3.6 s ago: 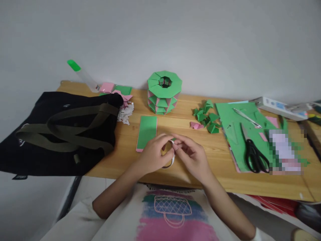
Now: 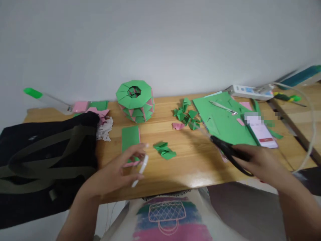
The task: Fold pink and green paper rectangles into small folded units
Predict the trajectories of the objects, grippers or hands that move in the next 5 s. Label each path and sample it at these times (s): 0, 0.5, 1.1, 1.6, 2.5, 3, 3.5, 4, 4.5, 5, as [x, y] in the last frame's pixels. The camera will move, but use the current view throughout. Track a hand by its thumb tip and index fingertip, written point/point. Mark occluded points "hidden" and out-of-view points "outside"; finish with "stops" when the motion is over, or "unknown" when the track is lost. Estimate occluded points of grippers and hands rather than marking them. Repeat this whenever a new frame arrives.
roll of white double-sided tape: [140, 171] [109, 149] stops
folded green paper unit: [165, 150] [165, 150] [165, 150] [165, 150] [164, 149] [164, 142] stops
small white piece of tape: [147, 145] [154, 138] [161, 131] [161, 134] [170, 136] [169, 129] [167, 132] stops
left hand: [141, 173]/[146, 145] [116, 151]/[116, 138] [156, 138]/[162, 132] [156, 139]/[161, 134] [160, 167]/[164, 159] [164, 162]/[165, 152] [165, 163]/[164, 145] [167, 164]/[164, 145] [167, 165]/[165, 147] [165, 162]/[164, 146]

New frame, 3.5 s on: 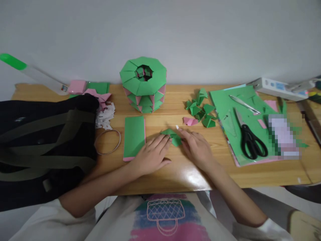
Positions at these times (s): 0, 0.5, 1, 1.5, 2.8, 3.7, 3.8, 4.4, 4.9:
small white piece of tape: [177, 127] [176, 128] [175, 132] [176, 129] [171, 138] [172, 138] [172, 139] hidden hidden
right hand: [184, 140]/[176, 130] [183, 139]/[176, 130] [183, 143]/[177, 133] [181, 141]/[177, 131] [175, 144]/[172, 139] [174, 147]/[172, 139] [176, 147]/[172, 139] [179, 147]/[176, 137] [176, 147]/[174, 139]

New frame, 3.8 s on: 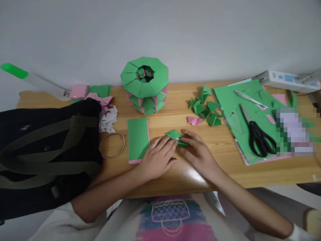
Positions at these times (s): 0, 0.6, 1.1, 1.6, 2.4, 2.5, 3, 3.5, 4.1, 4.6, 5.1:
folded green paper unit: [176, 137] [175, 138] [176, 138] [176, 137] [176, 136] [173, 133] [169, 130] stops
small white piece of tape: [177, 139] hidden hidden hidden hidden hidden [171, 132] [169, 130] hidden hidden hidden
left hand: [177, 159]/[177, 143] [176, 159]/[176, 144] [176, 159]/[176, 144] [178, 165]/[176, 143] [165, 141]/[167, 129] [167, 136]/[167, 119] [169, 130]/[169, 121] [166, 132]/[164, 120] [168, 136]/[167, 122] [168, 137]/[171, 124] [168, 137]/[171, 124]
right hand: [182, 148]/[177, 139] [185, 147]/[181, 138] [181, 147]/[179, 139] [181, 147]/[179, 139] [184, 140]/[176, 133] [183, 136]/[175, 130] [177, 132]/[171, 129] [174, 132]/[171, 131] [172, 132]/[172, 138] stops

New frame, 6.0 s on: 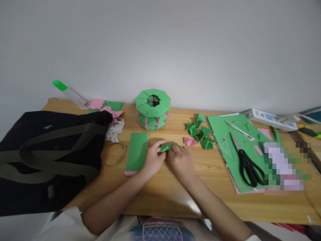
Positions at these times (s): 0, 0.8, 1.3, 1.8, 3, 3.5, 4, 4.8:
folded green paper unit: [168, 147] [168, 148] [168, 146] [168, 147] [170, 148] [169, 147] [168, 146] [173, 157]
right hand: [170, 149]/[169, 156] [173, 149]/[171, 152] [169, 150]/[169, 153] [172, 149]/[171, 151] [184, 143]/[182, 148] [107, 128]/[111, 122] [132, 131]/[126, 134] [180, 156]/[180, 154]

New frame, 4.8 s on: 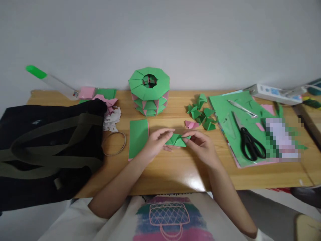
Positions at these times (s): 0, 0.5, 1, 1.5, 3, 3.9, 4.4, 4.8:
folded green paper unit: [176, 141] [178, 141] [178, 138] [175, 139] [179, 137] [195, 133] [208, 123] [200, 127]
left hand: [174, 132]/[175, 129] [179, 141]/[177, 136] [182, 141]/[176, 135] [178, 140]/[173, 131] [175, 135]/[172, 133] [204, 118]/[198, 130] [200, 118]/[198, 131] [196, 117]/[185, 138]
right hand: [183, 139]/[183, 137] [177, 139]/[178, 138] [180, 137]/[182, 141] [176, 139]/[177, 141] [181, 140]/[180, 141] [213, 123]/[200, 123] [215, 115]/[209, 120] [207, 109]/[206, 124]

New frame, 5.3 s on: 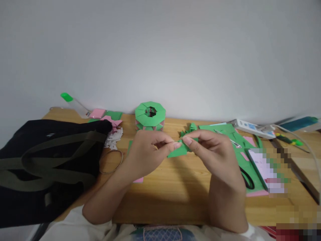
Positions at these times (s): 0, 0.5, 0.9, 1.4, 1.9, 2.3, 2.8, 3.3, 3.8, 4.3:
folded green paper unit: [180, 148] [182, 146] [184, 153] [179, 161] [181, 146] [178, 146] [173, 151] [178, 156] [179, 151] [179, 147]
left hand: [177, 142]/[172, 155] [180, 142]/[179, 152] [187, 149]/[186, 159] [181, 158]/[176, 164] [184, 151]/[185, 142] [180, 148]/[176, 140] [176, 152]/[171, 144] [181, 158]/[177, 148] [178, 154]/[172, 145] [173, 147]/[173, 145]
right hand: [183, 140]/[180, 143] [189, 141]/[186, 147] [195, 151]/[190, 159] [181, 163]/[193, 172] [186, 143]/[190, 162] [182, 145]/[183, 162] [178, 157]/[175, 164] [179, 162]/[182, 171] [183, 153]/[182, 156] [181, 151]/[181, 154]

